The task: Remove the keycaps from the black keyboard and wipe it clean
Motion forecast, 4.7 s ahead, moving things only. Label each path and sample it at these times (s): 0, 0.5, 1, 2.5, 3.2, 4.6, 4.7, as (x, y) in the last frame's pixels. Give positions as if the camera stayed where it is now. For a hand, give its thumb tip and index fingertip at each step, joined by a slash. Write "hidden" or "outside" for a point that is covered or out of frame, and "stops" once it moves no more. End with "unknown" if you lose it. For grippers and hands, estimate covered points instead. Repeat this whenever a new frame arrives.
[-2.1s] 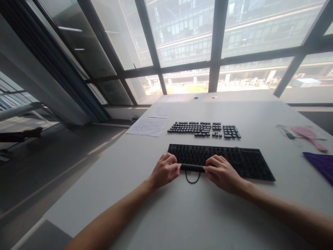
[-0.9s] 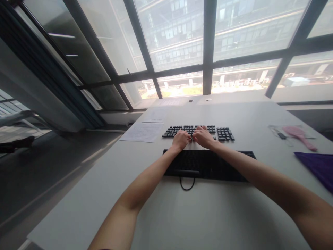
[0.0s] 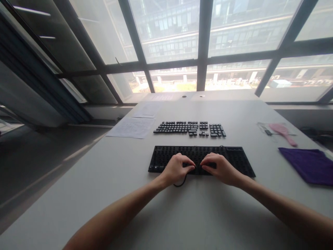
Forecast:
small black keycap: (191, 134) (191, 134) (191, 134) (191, 134) (191, 135) (207, 168) (207, 168)
small black keycap: (195, 134) (195, 134) (195, 134) (195, 134) (195, 134) (212, 167) (211, 167)
left hand: (194, 167)/(196, 167) (195, 169)/(197, 169) (196, 170)/(197, 172) (189, 153)/(192, 151) (191, 135)/(192, 135) (208, 169)/(209, 169) (208, 170)/(209, 170)
right hand: (203, 167)/(201, 168) (201, 168)/(200, 169) (200, 170)/(199, 172) (211, 150)/(208, 152) (196, 134)/(195, 135) (214, 169)/(213, 170) (213, 169)/(213, 170)

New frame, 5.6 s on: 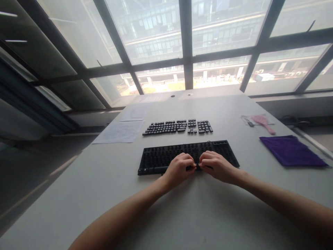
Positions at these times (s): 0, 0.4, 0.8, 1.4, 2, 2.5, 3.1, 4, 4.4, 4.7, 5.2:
small black keycap: (189, 133) (189, 133) (189, 133) (188, 131) (189, 133) (206, 158) (207, 164) stops
small black keycap: (192, 133) (192, 133) (192, 133) (191, 131) (191, 131) (211, 158) (210, 163) stops
left hand: (195, 168)/(195, 170) (195, 168)/(195, 170) (191, 154)/(193, 151) (188, 132)/(190, 131) (188, 134)/(190, 133) (206, 161)/(208, 158) (207, 166)/(209, 164) (207, 166)/(210, 165) (209, 165)/(210, 168) stops
right hand: (201, 166)/(203, 171) (201, 166)/(204, 171) (203, 149)/(201, 150) (192, 132)/(191, 132) (192, 131)/(192, 132) (214, 158)/(213, 159) (212, 163)/(212, 165) (213, 164)/(211, 167) (212, 164)/(215, 169) stops

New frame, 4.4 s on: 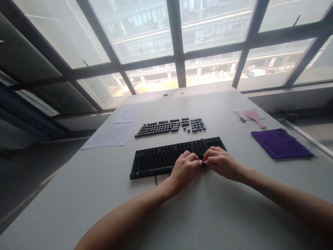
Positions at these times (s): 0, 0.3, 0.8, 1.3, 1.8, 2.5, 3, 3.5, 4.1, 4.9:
small black keycap: (185, 128) (185, 128) (185, 128) (185, 128) (184, 129) (202, 153) (204, 155) (205, 157) (204, 158) (202, 156)
small black keycap: (189, 131) (189, 131) (189, 131) (189, 131) (188, 129) (209, 152) (211, 157) (210, 159) stops
left hand: (202, 164)/(203, 167) (202, 166)/(203, 165) (201, 165)/(202, 167) (190, 144)/(192, 143) (185, 129)/(187, 128) (202, 153)/(203, 152) (204, 155)/(206, 155) (206, 158)/(207, 158) (206, 161)/(206, 162) (195, 131)/(196, 129)
right hand: (205, 163)/(208, 168) (205, 163)/(208, 168) (206, 164)/(208, 168) (205, 148)/(203, 149) (189, 131)/(188, 131) (212, 152)/(211, 153) (213, 159)/(212, 160) (212, 160)/(211, 161) (210, 161)/(212, 167) (208, 130)/(205, 130)

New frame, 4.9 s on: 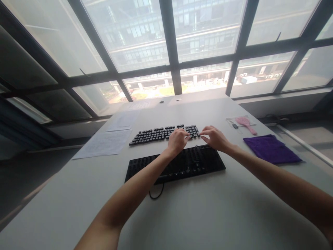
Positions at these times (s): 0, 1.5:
small black keycap: (195, 137) (222, 161)
left hand: (190, 138)/(190, 136) (211, 165)/(212, 164)
right hand: (202, 137)/(199, 138) (223, 162)/(221, 162)

